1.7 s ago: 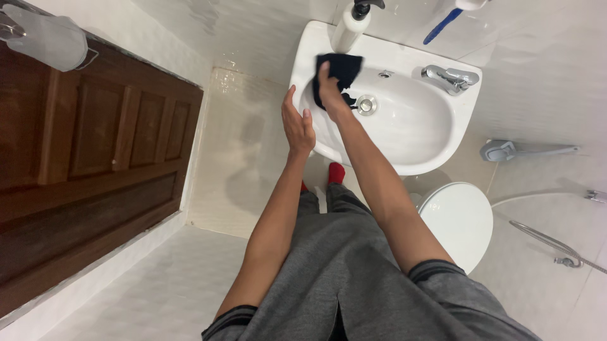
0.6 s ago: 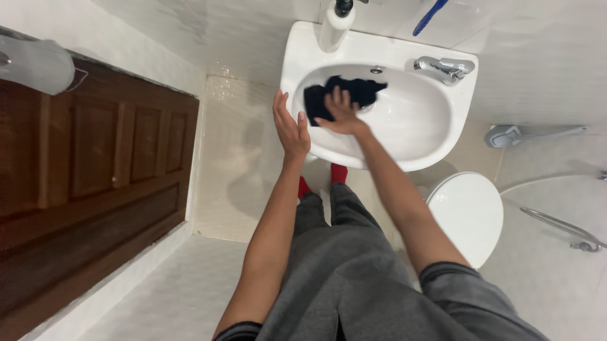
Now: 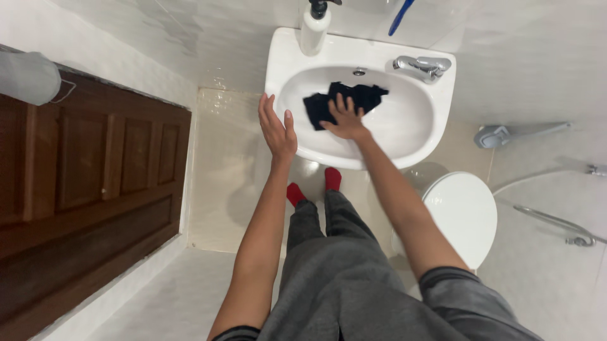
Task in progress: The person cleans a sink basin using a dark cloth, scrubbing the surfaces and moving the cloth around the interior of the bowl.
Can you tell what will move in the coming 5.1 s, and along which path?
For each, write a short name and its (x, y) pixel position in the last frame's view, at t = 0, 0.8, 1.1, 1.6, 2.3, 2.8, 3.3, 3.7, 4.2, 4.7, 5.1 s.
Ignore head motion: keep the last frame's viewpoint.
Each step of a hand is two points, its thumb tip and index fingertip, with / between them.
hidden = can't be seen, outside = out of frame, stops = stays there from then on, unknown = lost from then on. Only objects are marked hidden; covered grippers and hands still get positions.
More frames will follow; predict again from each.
dark cloth: (343, 102) (337, 81) (314, 113) (320, 119) (313, 103) (357, 112) (362, 124) (324, 121) (343, 109) (354, 106) (382, 121)
left hand: (287, 110)/(272, 95) (290, 111)/(275, 94) (283, 113)/(267, 95) (286, 111)/(273, 96) (288, 111)/(276, 98) (292, 108)/(278, 95) (284, 108)/(268, 95) (294, 115)/(273, 100) (327, 118)/(313, 101) (342, 121)/(335, 106) (358, 118)/(356, 103)
right hand: (322, 124)/(331, 101) (342, 64)/(341, 81) (299, 126)/(309, 120) (310, 140)/(311, 124) (299, 137)/(300, 109) (334, 142)/(347, 106) (345, 152)/(349, 131) (312, 147)/(313, 129) (323, 147)/(321, 120) (333, 141)/(342, 105) (359, 154)/(369, 141)

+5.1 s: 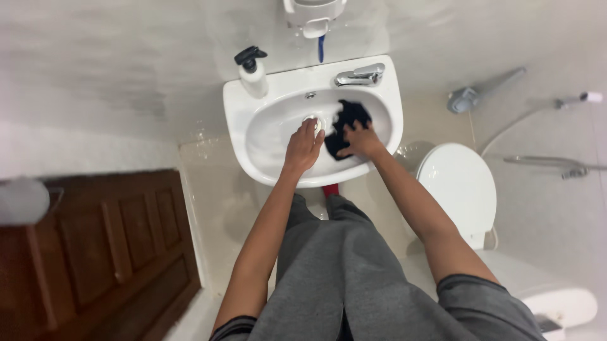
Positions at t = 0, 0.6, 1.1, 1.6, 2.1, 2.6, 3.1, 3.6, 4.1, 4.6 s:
dark cloth: (347, 126) (355, 128) (355, 129) (341, 125) (296, 125) (287, 119) (309, 114) (328, 112) (340, 111) (347, 113)
left hand: (321, 135)/(315, 121) (335, 132)/(333, 121) (342, 129)/(338, 119) (317, 126)/(310, 118) (266, 126)/(261, 120) (276, 124)/(263, 113) (287, 122)/(272, 110) (300, 116)/(286, 103) (315, 100)/(301, 88) (330, 98)/(318, 88)
right hand: (337, 162)/(343, 147) (337, 157)/(347, 133) (342, 152)/(352, 137) (328, 155)/(331, 125) (266, 123)/(274, 123) (272, 118)/(263, 121) (309, 100)/(300, 106) (339, 90)/(329, 96) (354, 88)/(348, 96) (369, 96)/(352, 105)

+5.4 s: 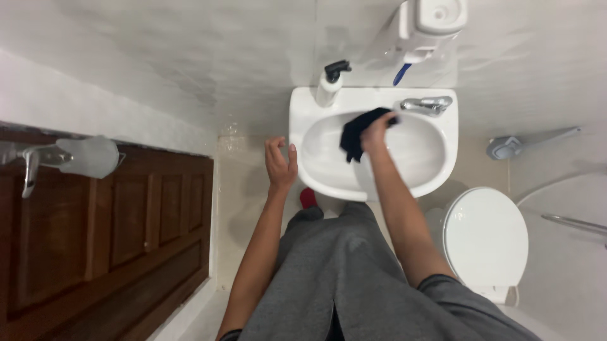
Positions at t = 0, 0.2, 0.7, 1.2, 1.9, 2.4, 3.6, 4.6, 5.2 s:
dark cloth: (364, 130) (372, 124) (339, 148) (364, 161) (380, 149) (384, 147) (343, 149) (357, 148) (374, 158)
left hand: (292, 144)/(284, 137) (292, 137)/(280, 129) (307, 133)/(302, 124) (350, 150)/(347, 142) (376, 144)/(365, 148) (372, 161)/(379, 153) (321, 150)/(320, 149) (335, 152)/(333, 150) (370, 156)/(367, 153)
right hand: (399, 103)/(371, 105) (396, 97)/(375, 106) (324, 169)/(331, 152) (352, 180)/(359, 165) (368, 174)/(375, 156) (382, 175)/(385, 163) (315, 164)/(327, 156) (322, 169)/(342, 159) (361, 182)/(363, 163)

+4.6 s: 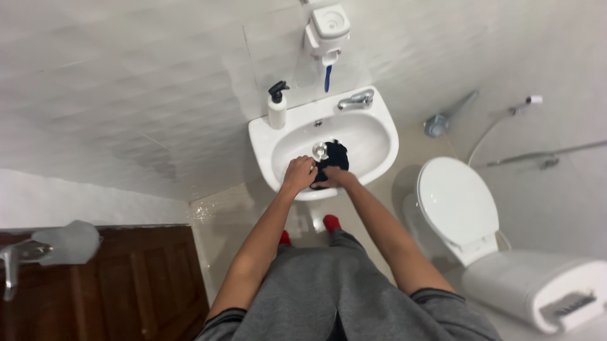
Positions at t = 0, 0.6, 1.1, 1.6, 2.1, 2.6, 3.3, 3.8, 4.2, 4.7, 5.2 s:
dark cloth: (332, 161) (350, 164) (338, 159) (339, 154) (336, 154) (334, 151) (319, 163) (332, 151) (307, 166) (268, 161) (276, 160)
left hand: (315, 169)/(312, 167) (346, 162)/(342, 161) (330, 167)/(325, 165) (329, 162)/(325, 165) (323, 156)/(314, 158) (322, 155)/(308, 155) (319, 160)/(302, 159) (320, 156)/(309, 154) (291, 163)/(285, 162) (267, 175)/(264, 175) (284, 166)/(260, 161)
right hand: (309, 189)/(323, 176) (347, 188)/(342, 173) (331, 186)/(331, 170) (336, 179)/(332, 158) (342, 172)/(329, 166) (338, 176)/(330, 161) (334, 183)/(313, 180) (337, 176)/(324, 158) (305, 189)/(298, 174) (274, 180)/(274, 164) (295, 162)/(292, 159)

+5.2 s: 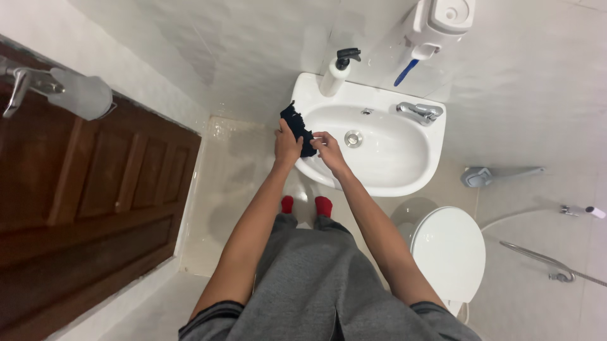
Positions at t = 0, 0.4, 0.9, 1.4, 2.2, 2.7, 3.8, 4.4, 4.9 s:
dark cloth: (298, 129) (301, 110) (302, 104) (344, 108) (310, 92) (337, 106) (309, 107) (308, 117) (294, 136)
white spray bottle with black trigger: (336, 74) (336, 74) (349, 81) (396, 109) (398, 105) (402, 115) (351, 81) (345, 78) (345, 78)
left hand: (301, 139)/(282, 122) (306, 124)/(286, 104) (316, 121)/(301, 89) (343, 122)/(357, 99) (316, 107)/(321, 82) (342, 115)/(348, 89) (314, 125)/(290, 90) (305, 132)/(287, 107) (289, 135)/(289, 130)
right hand: (314, 142)/(313, 136) (326, 113)/(343, 100) (328, 95)/(347, 84) (369, 118)/(383, 111) (371, 116)/(387, 107) (377, 127)/(393, 120) (333, 93)/(350, 85) (327, 119)/(346, 108) (300, 136)/(303, 147)

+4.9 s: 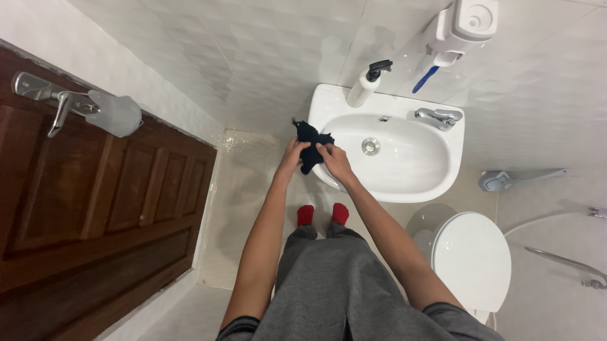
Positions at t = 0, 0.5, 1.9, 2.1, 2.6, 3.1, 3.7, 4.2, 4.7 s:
dark cloth: (312, 144) (315, 148) (368, 146) (372, 141) (388, 141) (394, 143) (398, 136) (381, 145) (317, 154)
left hand: (307, 144)/(306, 138) (305, 139)/(301, 128) (365, 140)/(364, 128) (373, 146)/(369, 129) (375, 140)/(372, 127) (353, 149)/(356, 145) (385, 139)/(390, 137) (374, 131)/(365, 134) (307, 130)/(302, 134)
right hand: (318, 145)/(321, 154) (305, 162)/(324, 155) (384, 134)/(387, 129) (390, 138)/(384, 150) (407, 133)/(400, 137) (430, 124)/(423, 126) (400, 140)/(408, 120) (388, 147)/(392, 131) (343, 146)/(340, 148)

